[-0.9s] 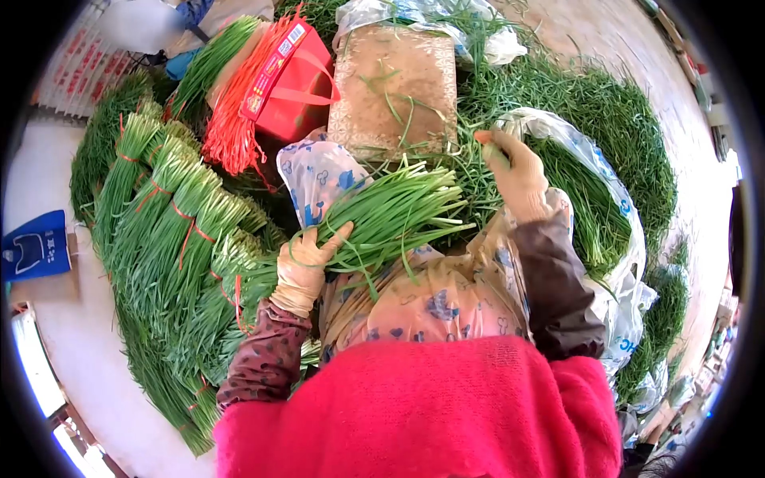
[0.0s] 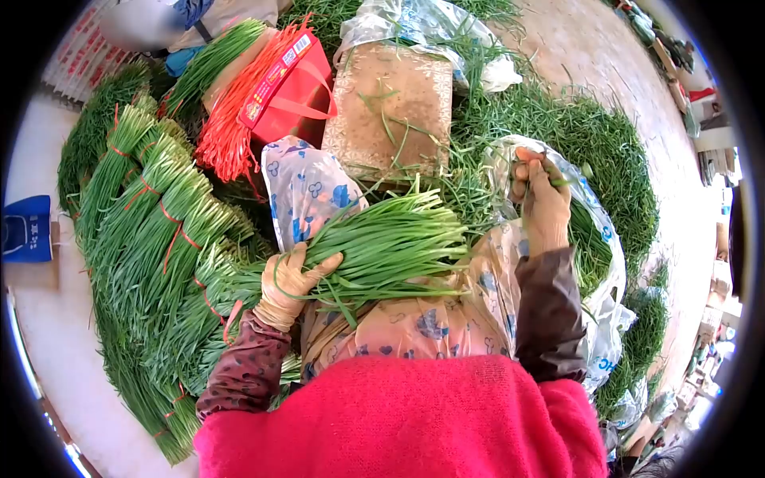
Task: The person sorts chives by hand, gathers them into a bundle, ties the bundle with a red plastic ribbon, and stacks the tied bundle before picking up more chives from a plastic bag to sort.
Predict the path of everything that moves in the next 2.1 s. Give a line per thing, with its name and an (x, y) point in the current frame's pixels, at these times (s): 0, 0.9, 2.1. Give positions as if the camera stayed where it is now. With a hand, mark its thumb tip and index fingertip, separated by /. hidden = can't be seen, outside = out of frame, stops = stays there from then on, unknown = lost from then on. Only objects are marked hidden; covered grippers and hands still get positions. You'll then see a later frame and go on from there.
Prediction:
few loose chive stalks: (544, 167) (472, 161) (484, 156)
right hand: (527, 164)/(517, 156) (453, 175)/(453, 172) (472, 159)/(470, 170)

